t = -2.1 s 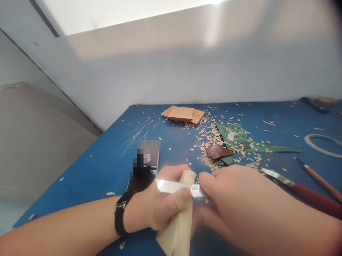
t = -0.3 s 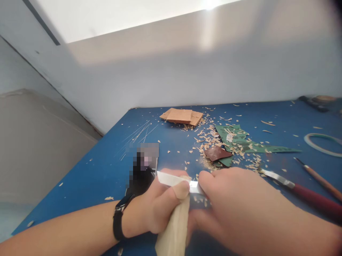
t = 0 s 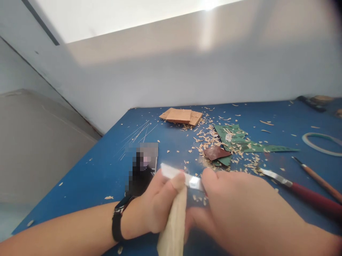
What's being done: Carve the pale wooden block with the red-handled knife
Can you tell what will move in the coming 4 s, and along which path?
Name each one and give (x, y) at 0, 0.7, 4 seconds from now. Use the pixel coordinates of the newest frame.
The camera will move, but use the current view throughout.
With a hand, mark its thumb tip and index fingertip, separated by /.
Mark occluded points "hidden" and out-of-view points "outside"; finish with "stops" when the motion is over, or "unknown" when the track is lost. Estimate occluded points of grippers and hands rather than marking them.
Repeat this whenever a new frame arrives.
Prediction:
pale wooden block: (175, 219) (168, 223) (177, 230)
left hand: (183, 171)/(178, 196) (188, 192)/(191, 192) (182, 174)/(182, 204)

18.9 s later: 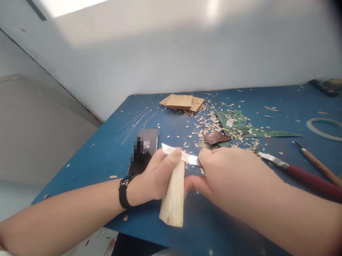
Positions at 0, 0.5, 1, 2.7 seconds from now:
pale wooden block: (175, 189) (172, 193) (176, 189) (169, 197)
red-handled carving knife: (194, 161) (192, 170) (196, 160) (191, 166)
left hand: (182, 148)/(176, 172) (186, 163)/(178, 174) (182, 150)/(178, 169) (177, 153)/(178, 177)
right hand: (184, 178)/(201, 177) (185, 184)/(199, 185) (192, 178)/(203, 178) (179, 183)/(201, 182)

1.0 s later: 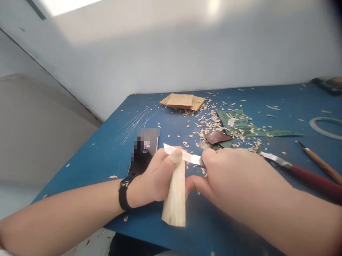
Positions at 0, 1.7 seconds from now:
pale wooden block: (176, 190) (170, 198)
red-handled carving knife: (197, 160) (192, 166)
left hand: (183, 150)/(179, 169) (178, 153)/(179, 177)
right hand: (193, 178)/(204, 178) (180, 183)/(202, 183)

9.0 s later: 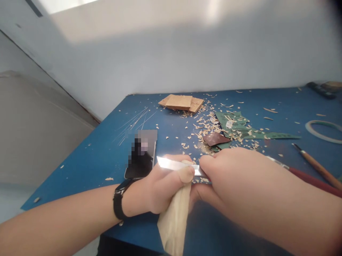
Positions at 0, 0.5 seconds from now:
pale wooden block: (177, 212) (167, 212)
left hand: (198, 166)/(189, 186) (190, 177)/(199, 185)

